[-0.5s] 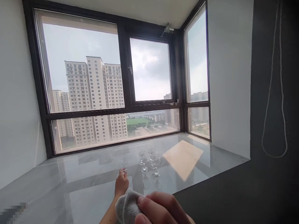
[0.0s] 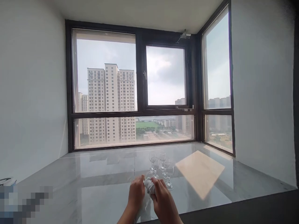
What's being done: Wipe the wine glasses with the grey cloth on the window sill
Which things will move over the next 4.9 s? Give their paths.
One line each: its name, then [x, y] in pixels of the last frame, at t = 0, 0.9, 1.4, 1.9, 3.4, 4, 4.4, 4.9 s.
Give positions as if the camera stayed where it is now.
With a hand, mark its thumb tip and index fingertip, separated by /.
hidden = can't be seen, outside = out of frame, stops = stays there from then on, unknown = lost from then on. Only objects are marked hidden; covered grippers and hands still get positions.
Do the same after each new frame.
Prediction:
grey cloth: [150, 185] [159, 187] [182, 185] [183, 185] [183, 185] [183, 183] stops
clear wine glass: [146, 182] [146, 182] [146, 177] [150, 180] [121, 165] stops
clear wine glass: [154, 166] [154, 166] [154, 166] [154, 166] [154, 166] [154, 166] [155, 169] [139, 172]
left hand: [141, 183]/[145, 177] [145, 181]/[148, 178] [145, 182]/[148, 180] [149, 184]/[151, 184] [120, 171]/[118, 172] [132, 183]/[128, 180] [159, 184]/[157, 178] [144, 194]/[142, 187]
right hand: [158, 193]/[149, 179] [159, 183]/[162, 175] [182, 184]/[186, 179] [187, 184]/[185, 176] stops

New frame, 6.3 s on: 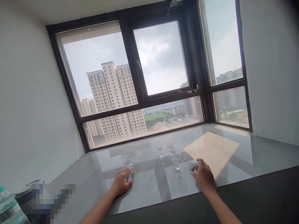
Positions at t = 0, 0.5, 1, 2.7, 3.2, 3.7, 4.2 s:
clear wine glass: [177, 162] [177, 162] [177, 162] [120, 169] stops
clear wine glass: [160, 150] [160, 150] [160, 150] [160, 150] [160, 150] [160, 150] [144, 153]
left hand: [131, 180]/[133, 170] [132, 175]/[132, 168] [132, 171]/[131, 165] [126, 189]/[128, 181] [144, 187]/[146, 182] [168, 161]/[165, 157] [151, 163]/[148, 161]

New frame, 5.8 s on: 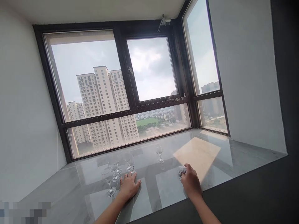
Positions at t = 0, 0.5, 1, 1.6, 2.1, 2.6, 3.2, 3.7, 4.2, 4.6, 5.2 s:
grey cloth: [182, 173] [182, 173] [182, 172] [182, 173] [182, 172] [175, 178] [177, 173] stops
clear wine glass: [160, 154] [160, 154] [160, 153] [130, 175] [152, 164] [156, 162] [165, 170] [166, 174] [166, 172] [155, 161] [152, 165]
left hand: [139, 180]/[136, 173] [141, 181]/[136, 172] [166, 163]/[164, 158] [136, 192]/[137, 190] [144, 181]/[149, 180] [152, 177]/[155, 167] [154, 175]/[159, 175] [159, 174]/[160, 179] [159, 177]/[161, 178] [154, 169]/[156, 172] [152, 170]/[154, 170]
right hand: [185, 172]/[183, 167] [185, 172]/[182, 166] [186, 173]/[182, 166] [185, 172]/[182, 167] [185, 172]/[182, 166] [180, 178]/[178, 165] [178, 173]/[180, 164] [178, 174]/[179, 165] [178, 171]/[180, 165] stops

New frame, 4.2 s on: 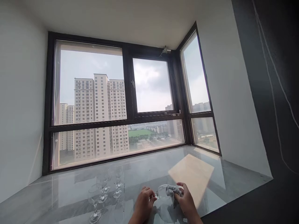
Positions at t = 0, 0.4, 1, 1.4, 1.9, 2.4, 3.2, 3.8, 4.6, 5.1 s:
grey cloth: [174, 192] [173, 193] [173, 194] [172, 193] [172, 193] [174, 194] [169, 199] [176, 191] [173, 194] [173, 193]
clear wine glass: [117, 185] [117, 185] [117, 185] [117, 185] [117, 185] [119, 182] [162, 188] [165, 193] [149, 181] [151, 188]
clear wine glass: [162, 193] [151, 179] [146, 182] [151, 178] [152, 170] stops
left hand: [154, 199]/[155, 200] [148, 189]/[150, 192] [146, 190]/[148, 190] [152, 195]/[153, 193] [157, 189]/[156, 185] [123, 185]/[113, 181] [153, 192]/[157, 187] [154, 194]/[159, 190] [151, 185]/[149, 194] [152, 189]/[152, 195]
right hand: [175, 192]/[176, 185] [174, 191]/[177, 185] [173, 192]/[177, 185] [173, 191]/[177, 185] [174, 191]/[176, 185] [175, 191]/[178, 186] [172, 197]/[173, 187] [176, 188]/[179, 184] [174, 191]/[177, 186] [174, 192]/[177, 186]

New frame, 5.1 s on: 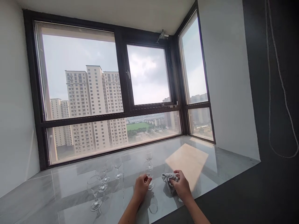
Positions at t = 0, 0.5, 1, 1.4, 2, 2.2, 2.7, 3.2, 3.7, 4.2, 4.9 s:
clear wine glass: [94, 191] [94, 191] [94, 191] [94, 191] [95, 187] [101, 185] [157, 181] [161, 184] [159, 180] [154, 181] [156, 178]
clear wine glass: [149, 176] [151, 173] [153, 166] stops
left hand: [150, 177]/[150, 182] [152, 184]/[153, 185] [156, 187]/[156, 179] [128, 176]/[127, 170] [102, 186]/[90, 186] [105, 188]/[99, 183] [154, 186]/[153, 176] [150, 187]/[151, 178] [151, 185]/[153, 185] [152, 186]/[154, 188] [156, 189]/[157, 182]

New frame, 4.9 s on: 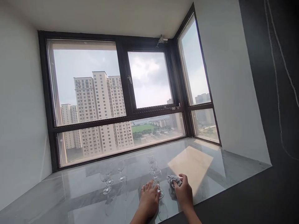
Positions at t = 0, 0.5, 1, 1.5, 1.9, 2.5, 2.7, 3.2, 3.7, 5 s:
grey cloth: [174, 183] [173, 184] [174, 184] [175, 185] [173, 183] [170, 183] [168, 187] [170, 186] [168, 191] [170, 188]
clear wine glass: [121, 171] [121, 171] [121, 171] [121, 171] [121, 171] [148, 182] [157, 186] [161, 199] [155, 195] [142, 167]
left hand: [157, 193]/[159, 186] [157, 189]/[159, 184] [155, 185]/[157, 182] [131, 180]/[130, 174] [124, 175]/[118, 174] [144, 187]/[146, 180] [149, 189]/[153, 180] [151, 193]/[155, 191] [149, 187]/[151, 191] [142, 176]/[141, 173]
right hand: [175, 180]/[178, 176] [175, 181]/[177, 177] [175, 181]/[177, 177] [175, 181]/[178, 178] [175, 181]/[177, 177] [172, 182]/[175, 175] [168, 186]/[171, 176] [171, 183]/[173, 178] [169, 187]/[172, 182] [170, 186]/[173, 181]

